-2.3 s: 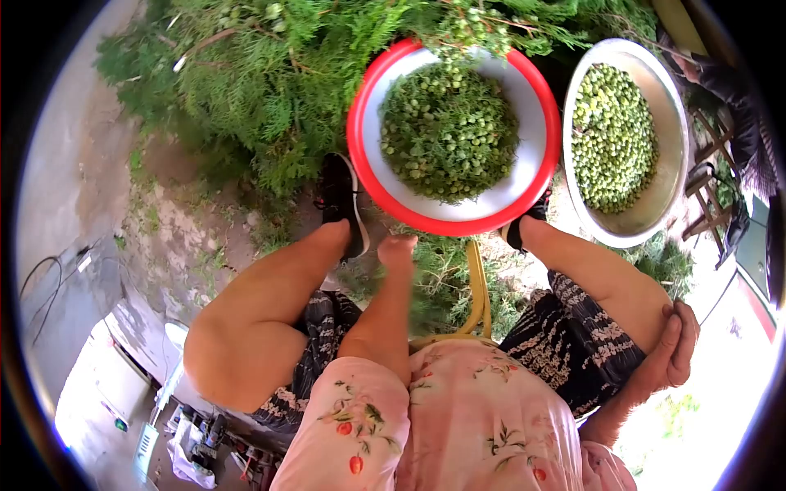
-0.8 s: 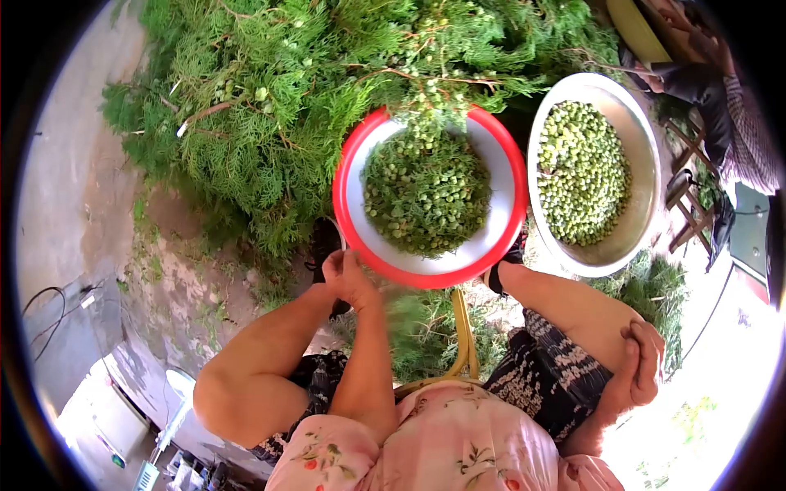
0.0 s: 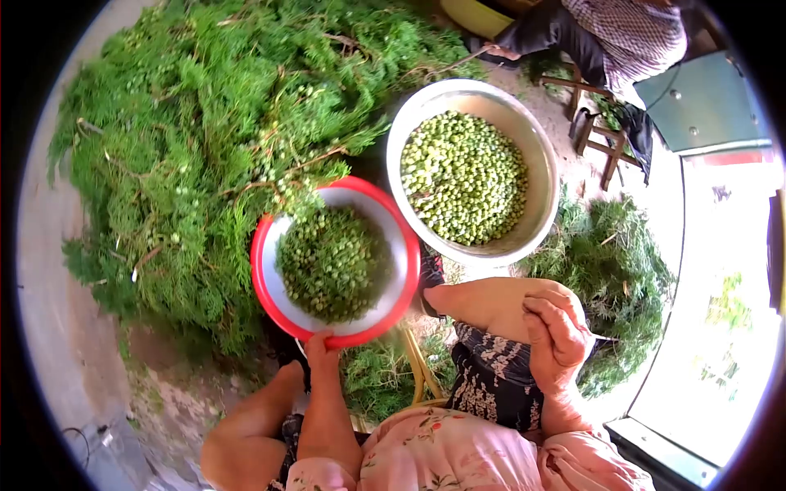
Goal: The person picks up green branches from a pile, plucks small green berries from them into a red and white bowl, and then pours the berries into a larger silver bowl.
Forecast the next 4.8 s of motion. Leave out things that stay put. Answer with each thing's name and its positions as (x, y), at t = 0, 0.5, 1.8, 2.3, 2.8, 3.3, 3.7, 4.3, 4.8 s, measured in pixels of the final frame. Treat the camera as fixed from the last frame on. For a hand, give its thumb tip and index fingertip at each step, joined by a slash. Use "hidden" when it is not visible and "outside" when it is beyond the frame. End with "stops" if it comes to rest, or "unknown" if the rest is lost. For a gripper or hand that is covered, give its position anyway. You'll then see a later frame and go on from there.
red and white plastic bowl: (335, 261) (338, 291) (467, 166) stops
left hand: (330, 336)/(325, 330) (330, 379)/(324, 370) (404, 244)/(395, 232) (246, 432)/(241, 424) (198, 449)/(187, 430) (172, 288)/(169, 266) (164, 301)/(162, 272) (135, 312)/(152, 287) (129, 320)/(144, 288)
right hand: (532, 315)/(532, 301) (569, 314)/(573, 305) (579, 331)/(585, 322) (553, 354)/(554, 345) (441, 359)/(426, 345) (391, 269)/(390, 266) (369, 263)/(375, 254) (338, 258)/(332, 250) (304, 234)/(305, 226)

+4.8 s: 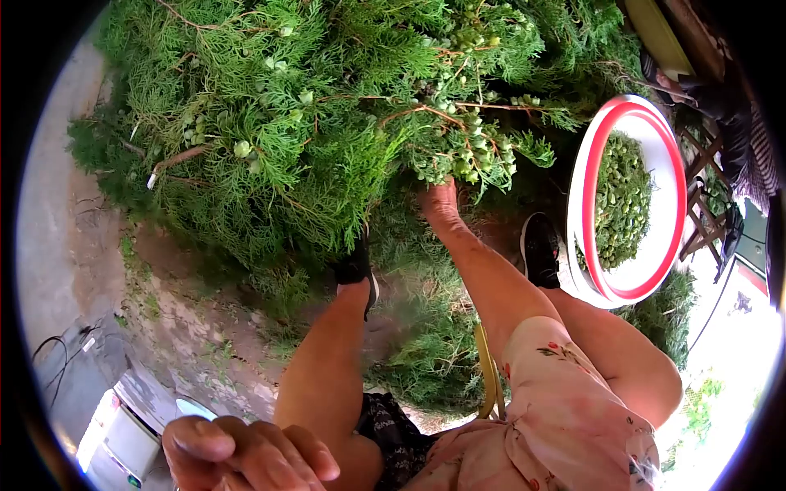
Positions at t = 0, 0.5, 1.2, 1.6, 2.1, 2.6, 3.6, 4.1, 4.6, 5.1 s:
green cypress branch with forked stem: hidden hidden hidden hidden hidden hidden hidden (487, 238) (567, 274) (683, 453)
left hand: outside/(204, 428) (156, 467)/(190, 438) outside/(209, 434) (253, 485)/(217, 386) (310, 490)/(280, 401) (322, 482)/(292, 379) (363, 471)/(345, 356) (386, 489)/(388, 388) (448, 469)/(453, 439) outside
right hand: (417, 180)/(421, 170) (422, 202)/(423, 188) (455, 234)/(453, 227) (509, 222)/(508, 214) (493, 206)/(505, 189) (440, 253)/(441, 233) (497, 242)/(502, 230) (491, 244)/(490, 241) (577, 325)/(564, 321) (602, 465)/(622, 419)

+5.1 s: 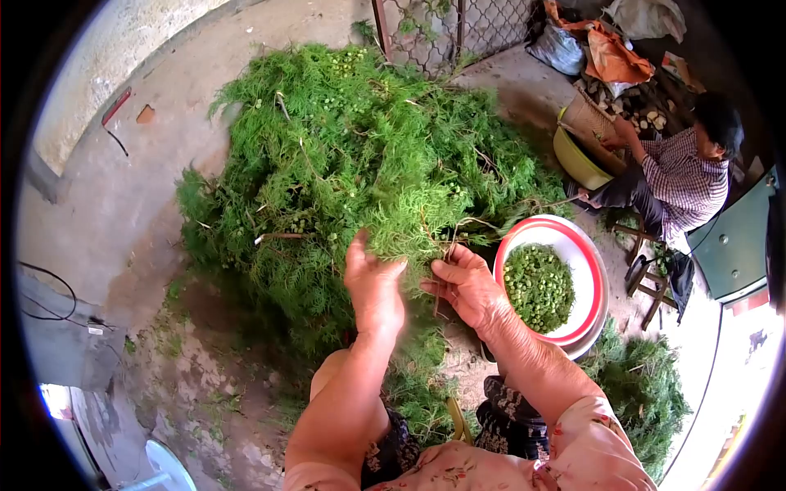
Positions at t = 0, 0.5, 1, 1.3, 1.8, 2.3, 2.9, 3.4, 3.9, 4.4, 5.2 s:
green cypress branch with forked stem: (424, 223) (448, 205) (443, 202) (444, 198) (449, 202) (437, 207) (429, 221) (441, 216) (433, 225) (430, 218) (395, 235)
left hand: (402, 259)/(372, 227) (421, 249)/(413, 225) (410, 239)/(408, 233) (402, 238)/(403, 241) (408, 249)/(411, 258) (394, 228)/(411, 232) (422, 244)/(419, 252) (373, 218)/(382, 215) (421, 241)/(419, 245) (393, 219)/(403, 235) (398, 227)/(405, 240)
right hand: (435, 259)/(433, 247) (462, 226)/(459, 226) (460, 223)/(459, 222) (458, 223)/(458, 224) (478, 208)/(477, 221) (455, 221)/(451, 226) (442, 245)/(444, 250) (460, 230)/(467, 237) (445, 243)/(445, 247) (442, 249)/(443, 257) (416, 296)/(419, 298)

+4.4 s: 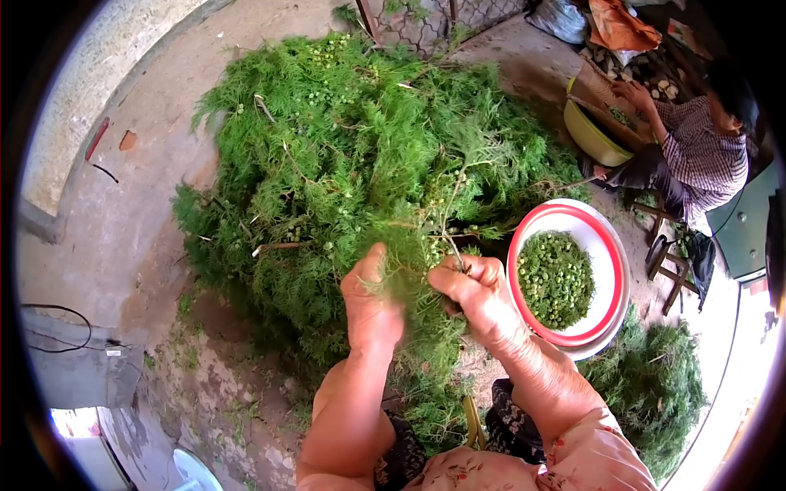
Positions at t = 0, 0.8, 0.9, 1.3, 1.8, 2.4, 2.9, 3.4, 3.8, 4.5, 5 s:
green cypress branch with forked stem: (420, 238) (376, 268) (353, 290) (372, 278) (407, 268) (455, 256) (472, 269) (501, 246) (558, 239) (525, 227) (524, 240)
left hand: (377, 243)/(390, 259) (388, 243)/(398, 255) (389, 241)/(405, 259) (421, 267)/(424, 257) (431, 263)/(430, 250) (410, 254)/(415, 255) (378, 261)/(390, 272) (482, 280)/(496, 273) (559, 264)/(567, 267) (528, 286)/(537, 274) (440, 256)/(444, 250)
right hand: (435, 276)/(437, 286) (404, 338)/(408, 339) (407, 342)/(413, 344) (422, 340)/(423, 340) (428, 325)/(423, 319) (471, 276)/(466, 279) (490, 292)/(487, 301) (497, 289)/(491, 301) (551, 274)/(539, 293) (568, 250)/(528, 250) (565, 240)/(556, 249)

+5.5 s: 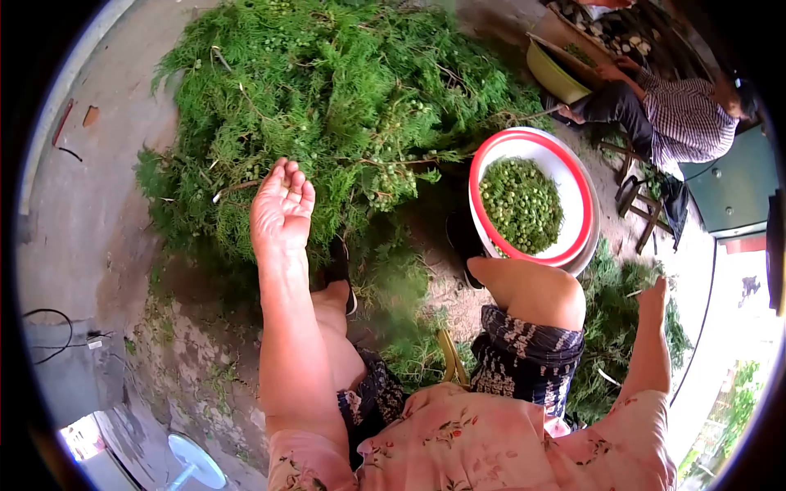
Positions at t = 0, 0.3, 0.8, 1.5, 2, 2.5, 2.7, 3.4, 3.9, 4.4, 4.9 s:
green cypress sprig with berries: hidden hidden hidden hidden hidden (219, 119) (219, 119) (274, 121) (291, 105) (368, 105) (361, 111)
left hand: (276, 165)/(281, 160) (223, 180)/(227, 175) (180, 216)/(182, 209) (173, 214)/(175, 206) (174, 212)/(177, 204) (170, 211)/(174, 204) (171, 206)/(174, 199) (274, 139)/(285, 131) (306, 126)/(300, 121) (379, 122)/(380, 119) (367, 126)/(368, 130)
right hand: (657, 266)/(649, 260) (582, 183)/(578, 184) (354, 155)/(350, 149) (353, 189)/(352, 184) (355, 207)/(357, 199) (273, 142)/(280, 117) (265, 151)/(269, 130) (320, 125)/(318, 119) (339, 194)/(336, 209) (391, 124)/(398, 115) (452, 83)/(448, 82)

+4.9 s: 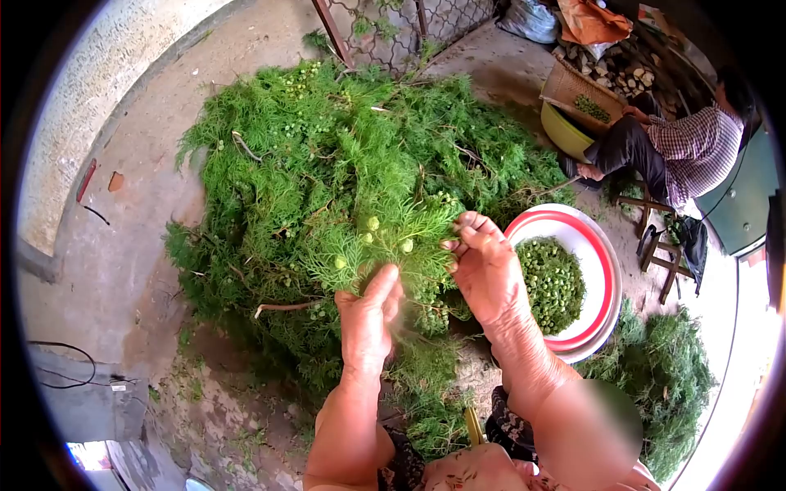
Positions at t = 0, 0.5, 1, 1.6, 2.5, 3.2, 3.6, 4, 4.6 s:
green cypress sprig with berries: (383, 249) (394, 251) (402, 267) (406, 279) (414, 272) (424, 299) (418, 282) (414, 277) (417, 274)
left hand: (390, 267)/(391, 269) (411, 273)/(405, 265) (408, 276)/(402, 271) (424, 292)/(428, 298) (430, 286)/(422, 277) (436, 308)/(434, 299) (426, 294)/(417, 289) (425, 289)/(409, 282) (421, 280)/(410, 277)
right hand: (469, 222)/(466, 219) (422, 257)/(421, 256) (491, 204)/(484, 206) (432, 250)/(432, 244) (443, 248)/(443, 243) (433, 281)/(429, 267) (481, 222)/(475, 218) (457, 237)/(448, 240) (467, 247)/(458, 240)

